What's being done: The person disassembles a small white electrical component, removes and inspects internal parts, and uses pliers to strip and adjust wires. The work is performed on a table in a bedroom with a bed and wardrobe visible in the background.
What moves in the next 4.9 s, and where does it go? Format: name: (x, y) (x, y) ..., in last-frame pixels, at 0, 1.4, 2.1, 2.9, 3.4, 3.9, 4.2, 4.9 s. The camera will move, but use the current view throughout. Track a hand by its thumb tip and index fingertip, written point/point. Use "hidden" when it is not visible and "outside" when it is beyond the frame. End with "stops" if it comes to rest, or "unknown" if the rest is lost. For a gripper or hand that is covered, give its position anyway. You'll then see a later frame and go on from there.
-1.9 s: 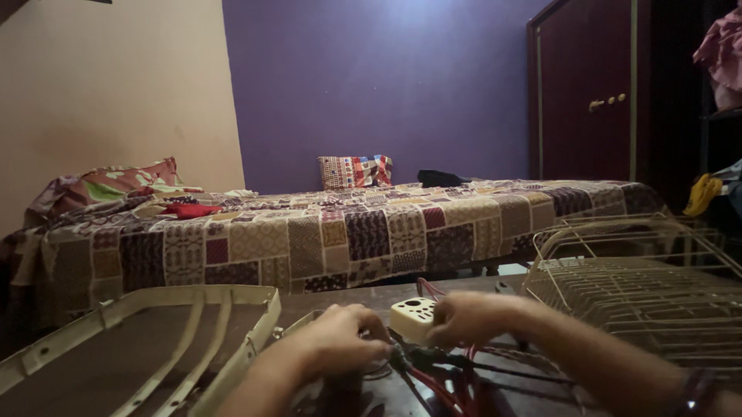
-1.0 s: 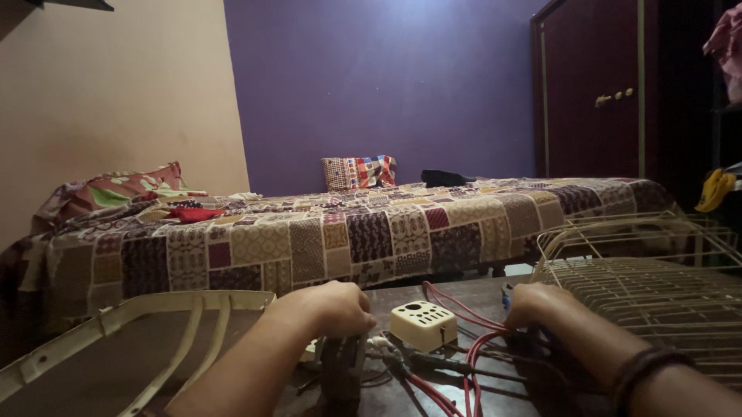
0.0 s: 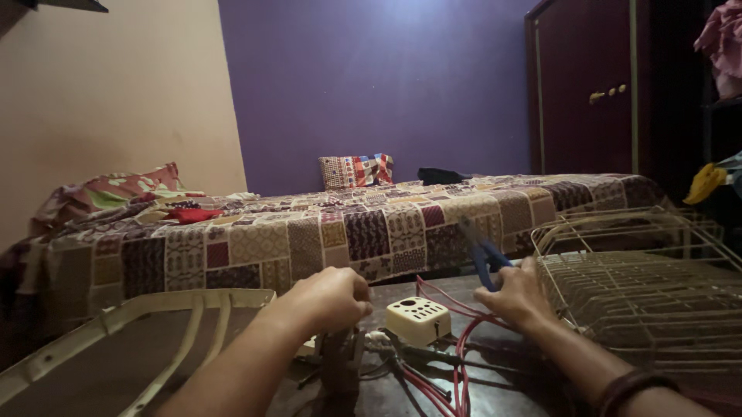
blue-handled pliers: (485, 255) (451, 308) (451, 319) (447, 329) (451, 326) (449, 315) (446, 339) (438, 323)
dark metal motor block: (341, 359) (341, 375) (343, 378) (342, 378) (341, 379) (341, 378) hidden hidden
left hand: (367, 313)/(365, 304) (367, 343)/(370, 337) (370, 342)/(372, 336) (366, 340)/(371, 336) (364, 340)/(370, 335) (365, 339)/(369, 335) (363, 335)/(367, 334) (358, 331)/(364, 324)
right hand: (478, 297)/(497, 291) (506, 323)/(487, 287) (490, 345)/(494, 292) (507, 367)/(486, 298) (507, 356)/(487, 297) (495, 361)/(492, 292) (483, 373)/(477, 298) (493, 371)/(505, 323)

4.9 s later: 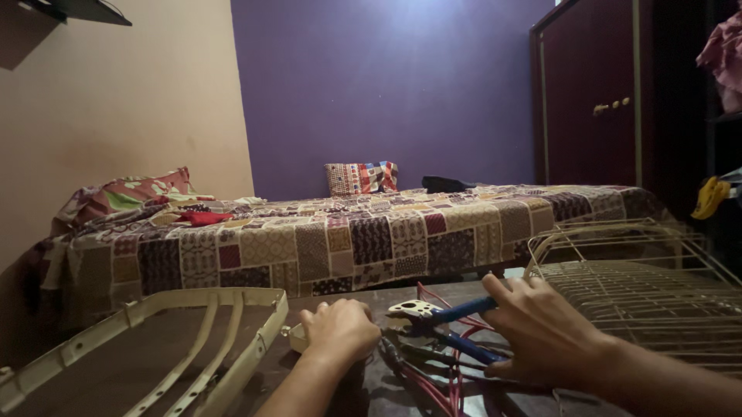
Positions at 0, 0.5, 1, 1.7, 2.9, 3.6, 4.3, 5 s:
blue-handled pliers: (441, 326) (443, 318) (455, 299) (441, 263) (434, 281) (438, 285) (437, 287) (428, 281)
left hand: (364, 333)/(370, 326) (376, 335)/(364, 288) (421, 303)/(428, 265) (458, 309)/(424, 244) (381, 340)/(379, 327) stops
right hand: (493, 374)/(506, 328) (493, 373)/(508, 309) (475, 346)/(501, 289) (462, 271)/(477, 249) (471, 259)/(479, 244) (477, 257)/(469, 236) (489, 259)/(477, 252) (473, 257)/(442, 225)

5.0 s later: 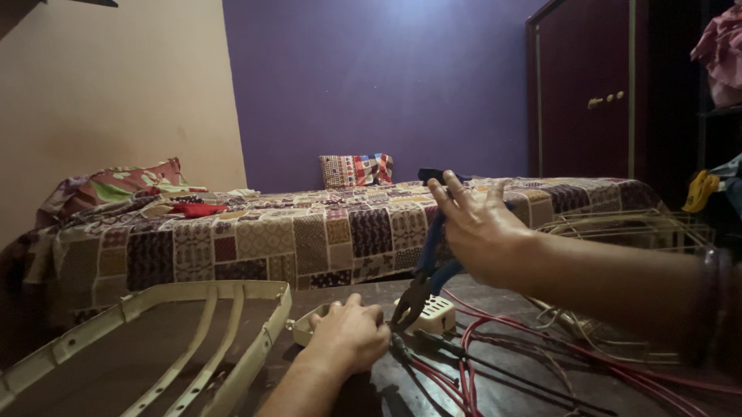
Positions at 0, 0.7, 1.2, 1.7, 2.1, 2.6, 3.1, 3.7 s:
blue-handled pliers: (430, 273) (433, 287) (437, 293) (445, 313) (446, 319) (449, 328) (442, 347) (453, 294)
left hand: (381, 329)/(377, 324) (376, 326)/(377, 320) (374, 330)/(378, 321) (372, 327)/(377, 323) stops
right hand: (477, 249)/(445, 216) (483, 262)/(460, 228) (498, 281)/(472, 239) (500, 311)/(496, 274) (505, 335)/(501, 287) (505, 342)/(496, 293) (490, 335)/(486, 308) (499, 333)/(503, 330)

